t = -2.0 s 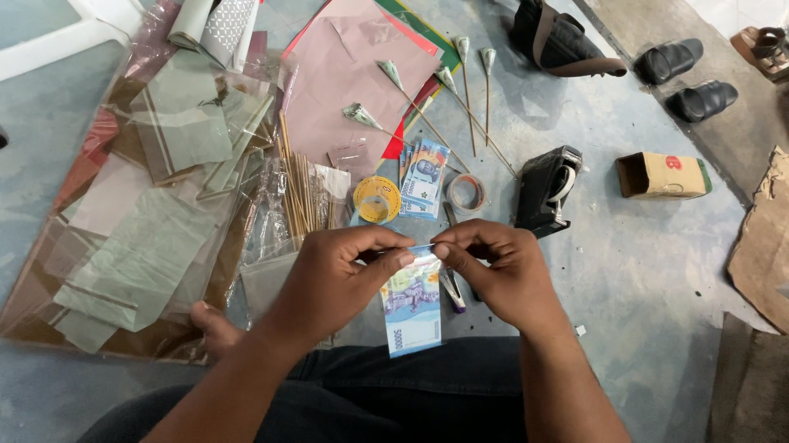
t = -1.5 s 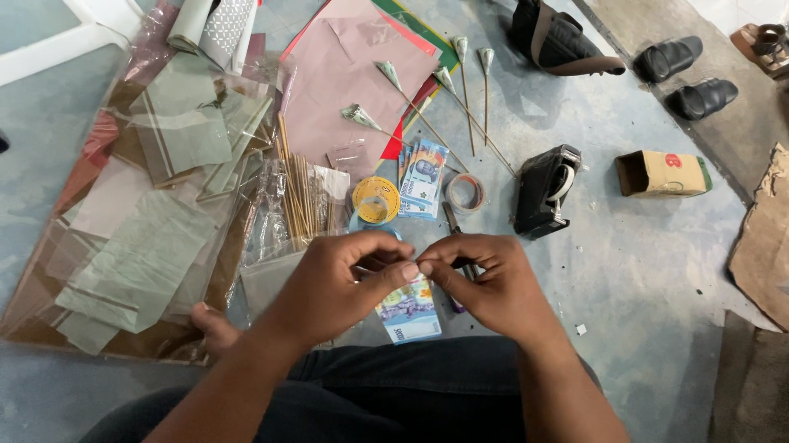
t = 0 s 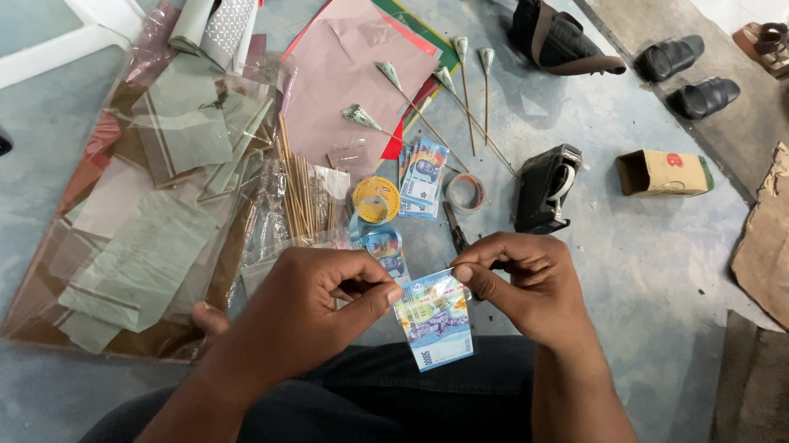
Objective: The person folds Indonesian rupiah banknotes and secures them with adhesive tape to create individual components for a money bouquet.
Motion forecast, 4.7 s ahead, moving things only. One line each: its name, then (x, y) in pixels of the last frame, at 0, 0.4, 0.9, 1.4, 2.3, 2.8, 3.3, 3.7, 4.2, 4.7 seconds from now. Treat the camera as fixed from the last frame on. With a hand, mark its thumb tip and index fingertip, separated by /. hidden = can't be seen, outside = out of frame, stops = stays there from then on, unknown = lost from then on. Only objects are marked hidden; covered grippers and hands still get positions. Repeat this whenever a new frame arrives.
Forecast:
blue 50000 rupiah banknote in clear sleeve: (434, 320) (438, 321) (422, 330) (413, 326) (411, 330) (420, 323) (438, 319) (434, 329) (438, 331) (430, 293)
left hand: (394, 293)/(387, 304) (399, 291)/(406, 276) (401, 302)/(398, 314) (394, 300)/(387, 316) (407, 300)/(392, 318) (392, 297)/(380, 311) (412, 306)/(416, 246) (429, 316)/(440, 255) (419, 312)/(437, 281) (389, 265)/(393, 222)
right hand: (458, 271)/(455, 267) (461, 276)/(461, 276) (454, 284)/(450, 284) (440, 284)/(439, 284) (438, 290)/(438, 290) (450, 279)/(449, 279) (471, 270)/(471, 279) (450, 270)/(447, 277) (527, 199)/(522, 190) (574, 219)/(570, 229)

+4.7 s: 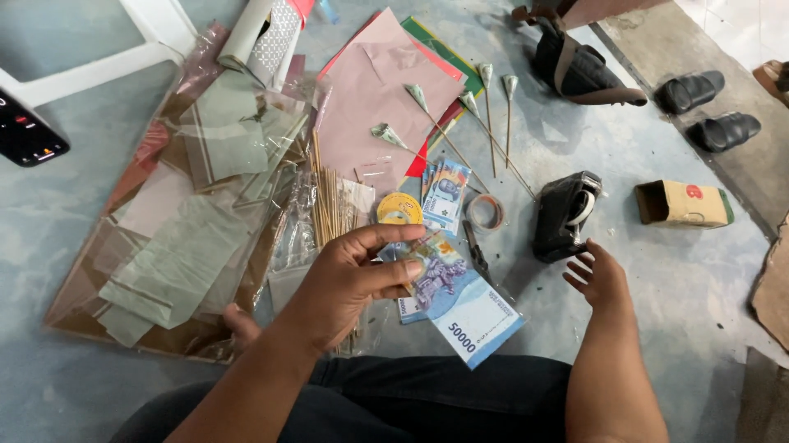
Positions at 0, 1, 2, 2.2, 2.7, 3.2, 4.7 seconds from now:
blue 50000 rupiah banknote in clear sleeve: (454, 295) (444, 302) (433, 276) (424, 275) stops
left hand: (418, 266)/(421, 228) (422, 288)/(437, 246) (420, 278)/(425, 244) (422, 280)/(426, 248) (426, 281)/(432, 251) (426, 281)/(432, 254) (420, 275)/(402, 233)
right hand: (589, 239)/(585, 249) (579, 251)/(577, 260) (468, 272)/(461, 266) (441, 274)/(438, 251) (435, 268)/(454, 263) (437, 271)/(455, 266) (437, 278)/(457, 273)

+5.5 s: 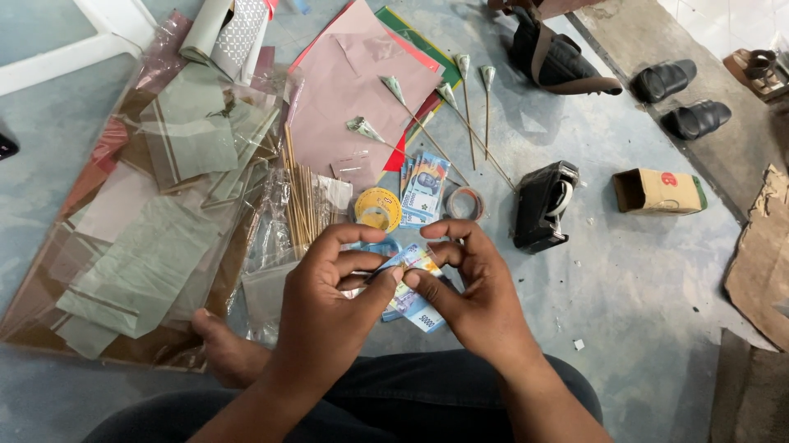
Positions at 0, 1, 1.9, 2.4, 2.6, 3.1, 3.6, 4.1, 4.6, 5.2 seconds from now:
blue 50000 rupiah banknote in clear sleeve: (415, 285) hidden (357, 219) (304, 257) hidden (481, 153) (427, 218) (413, 196) (390, 204) (390, 204)
left hand: (398, 273)/(382, 240) (406, 280)/(408, 279) (392, 263)/(380, 219) (370, 245)/(365, 218) (371, 240)/(376, 221) (325, 222)/(322, 205) (333, 227)/(334, 212) (337, 227)/(339, 212) (340, 208)/(342, 199) (328, 206)/(328, 217)
right hand: (407, 277)/(423, 235) (445, 257)/(450, 261) (429, 270)/(437, 230) (403, 272)/(418, 263) (413, 262)/(421, 260) (498, 192)/(501, 208) (476, 209)/(467, 201) (467, 187)/(481, 165) (425, 228)/(430, 209) (399, 416)/(394, 392)

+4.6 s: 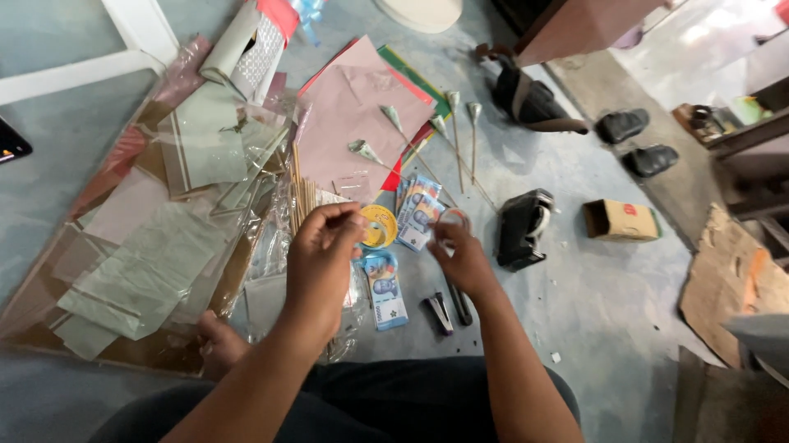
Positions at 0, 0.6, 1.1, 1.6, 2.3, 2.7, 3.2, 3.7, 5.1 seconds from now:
blue 50000 rupiah banknote: (386, 292) (386, 292) (386, 292) (386, 292) (386, 292) (386, 292) (412, 294) (493, 257) (612, 273)
clear plastic sleeve: hidden hidden hidden hidden hidden (424, 253) (440, 212) (466, 234) (485, 286)
left hand: (361, 219)/(360, 211) (335, 218)/(334, 229) (375, 198)/(378, 194) (379, 199)/(376, 202) (400, 194)/(394, 196) (416, 254)/(415, 247) (420, 225)/(416, 226) (460, 231)/(457, 222) (500, 291)/(491, 243)
right hand: (427, 243)/(432, 226) (395, 426)/(391, 402) (407, 434)/(407, 422) (376, 298)/(372, 288) (386, 265)/(384, 260) (440, 242)/(434, 235) (414, 286)/(424, 287) (485, 259)/(489, 260) (557, 265)/(547, 255)

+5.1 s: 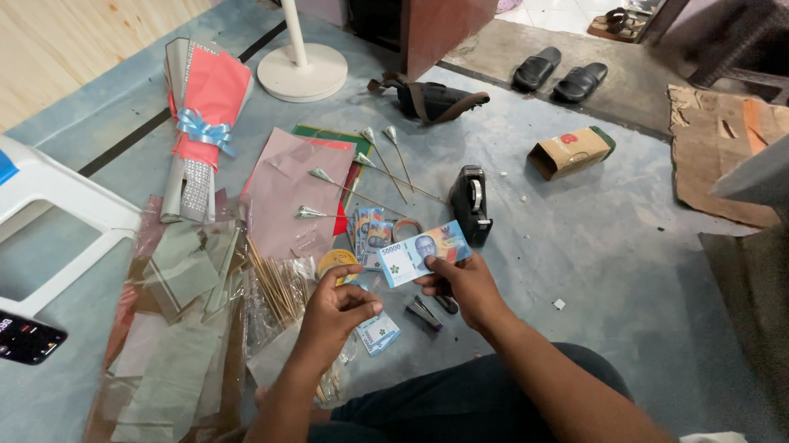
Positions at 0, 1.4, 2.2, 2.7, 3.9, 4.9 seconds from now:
blue 50000 rupiah banknote: (424, 253) (398, 299) (394, 313) (388, 318) (376, 328) (370, 346)
clear plastic sleeve: (370, 308) (383, 318) (389, 320) (388, 321) (378, 329) (374, 345)
left hand: (380, 307)/(363, 270) (388, 317)/(378, 287) (387, 323)/(383, 293) stops
right hand: (429, 260)/(424, 253) (408, 298)/(406, 281) (413, 299)/(412, 294) (421, 288)/(419, 287) (402, 306)/(402, 296) (396, 313)/(395, 303)

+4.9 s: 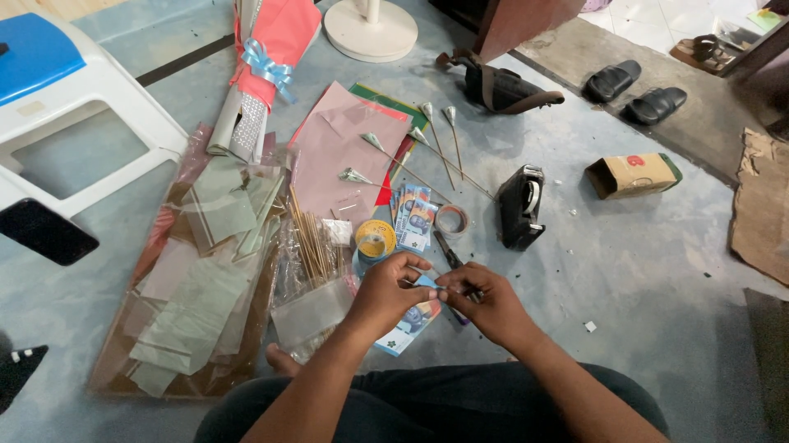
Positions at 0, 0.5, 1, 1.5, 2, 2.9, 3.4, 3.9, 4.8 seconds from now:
blue 50000 rupiah banknote: (412, 317) (412, 318) (423, 303) (424, 302) (428, 296) (430, 288) stops
clear plastic sleeve: (412, 317) (412, 318) (421, 304) (423, 303) (427, 297) (428, 289) stops
left hand: (432, 294)/(429, 269) (435, 293)/(428, 265) (433, 280)/(428, 268) (436, 280)/(430, 265) (436, 291)/(434, 283) (432, 286)/(432, 288) (432, 291)/(432, 286) (433, 289)/(435, 285) (424, 288)/(426, 283)
right hand: (441, 292)/(441, 281) (440, 300)/(440, 275) (447, 294)/(448, 267) (444, 297)/(443, 261) (446, 293)/(448, 282) (444, 283)/(446, 270) (442, 281)/(444, 276) (443, 284)/(444, 281) (444, 282)/(445, 273)

